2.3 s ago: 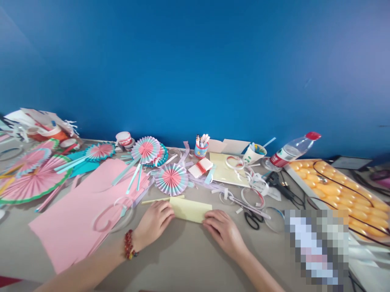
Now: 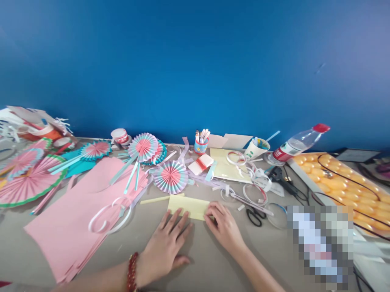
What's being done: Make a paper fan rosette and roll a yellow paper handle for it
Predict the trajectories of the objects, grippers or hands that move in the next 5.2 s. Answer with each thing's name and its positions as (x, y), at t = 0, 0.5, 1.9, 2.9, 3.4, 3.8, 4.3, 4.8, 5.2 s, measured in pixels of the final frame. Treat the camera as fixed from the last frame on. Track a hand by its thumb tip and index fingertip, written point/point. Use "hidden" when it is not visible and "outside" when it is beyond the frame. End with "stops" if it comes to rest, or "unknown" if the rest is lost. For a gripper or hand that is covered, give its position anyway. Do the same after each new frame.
folded yellow paper: (189, 207) (189, 207) (190, 208) (190, 208) (192, 216) (190, 236) (191, 217) (189, 213) (188, 211)
right hand: (208, 214)/(208, 219) (207, 214)/(209, 218) (205, 226)/(196, 218) (204, 228)/(197, 216) (205, 240)/(197, 229) (194, 264)/(187, 260) (204, 232)/(198, 220) (206, 220)/(203, 223) (203, 212)/(204, 218)

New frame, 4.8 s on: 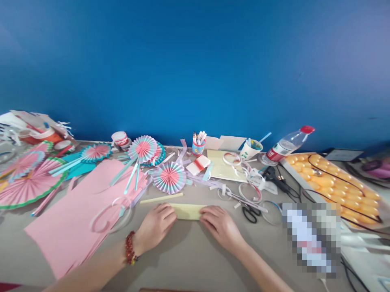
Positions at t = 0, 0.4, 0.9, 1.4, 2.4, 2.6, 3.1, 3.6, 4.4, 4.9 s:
left hand: (175, 217)/(176, 222) (173, 211)/(175, 209) (185, 250)/(188, 213) (192, 251)/(191, 214) (176, 221)/(181, 209) (193, 252)/(196, 219) (194, 264)/(196, 222) unknown
right hand: (204, 217)/(202, 221) (201, 210)/(202, 216) stops

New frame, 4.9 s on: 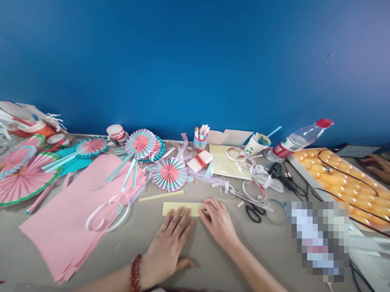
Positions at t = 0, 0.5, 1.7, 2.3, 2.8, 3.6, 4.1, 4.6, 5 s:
right hand: (203, 209)/(203, 214) (204, 209)/(201, 203) (211, 230)/(205, 213) (198, 239)/(195, 211) (199, 239)/(195, 211) (203, 214)/(198, 213) (202, 210)/(201, 213) (203, 208)/(204, 213) (203, 208)/(205, 213)

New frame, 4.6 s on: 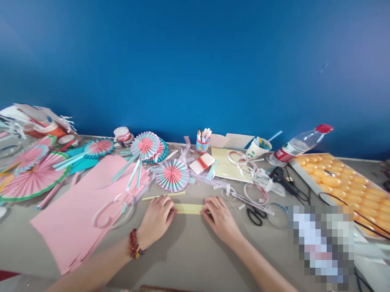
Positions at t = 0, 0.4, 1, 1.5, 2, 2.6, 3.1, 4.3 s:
left hand: (173, 208)/(173, 211) (174, 208)/(173, 212) (174, 207)/(173, 212) (174, 208)/(173, 212) (174, 208)/(173, 212) (174, 208)/(173, 212) (173, 208)/(171, 211) (162, 210)/(171, 205)
right hand: (205, 209)/(206, 215) (205, 209)/(206, 214) (206, 209)/(206, 214) (208, 209)/(209, 215) (209, 210)/(210, 215) (212, 211)/(211, 215) (211, 211)/(211, 215) (207, 215)/(195, 213)

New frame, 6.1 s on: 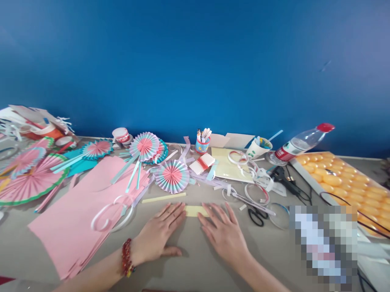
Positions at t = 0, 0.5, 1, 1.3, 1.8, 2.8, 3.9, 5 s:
folded yellow paper: (191, 211) (191, 212) (191, 228) (193, 224) (192, 219) stops
left hand: (182, 255)/(189, 213) (181, 246)/(190, 215) (190, 238)/(197, 221) (183, 224)/(199, 222) (182, 226)/(186, 221) (175, 218)/(176, 222) stops
right hand: (205, 225)/(198, 214) (218, 219)/(211, 212) (203, 255)/(193, 259) (208, 224)/(199, 219) (203, 225)/(199, 226) (208, 218)/(207, 222) (213, 217)/(215, 222) (214, 218)/(208, 218)

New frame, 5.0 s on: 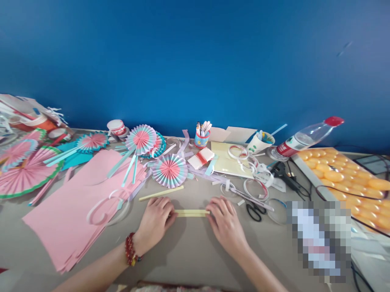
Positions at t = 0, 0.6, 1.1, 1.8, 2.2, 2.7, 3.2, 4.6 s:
folded yellow paper: (191, 213) (186, 212) (179, 213) stops
left hand: (174, 211)/(172, 215) (170, 210)/(169, 215) (158, 210)/(160, 212) (160, 213)/(161, 216) (159, 213)/(161, 217) stops
right hand: (211, 212)/(205, 213) (198, 221)/(187, 216) (198, 221)/(187, 216) (199, 220)/(187, 216) stops

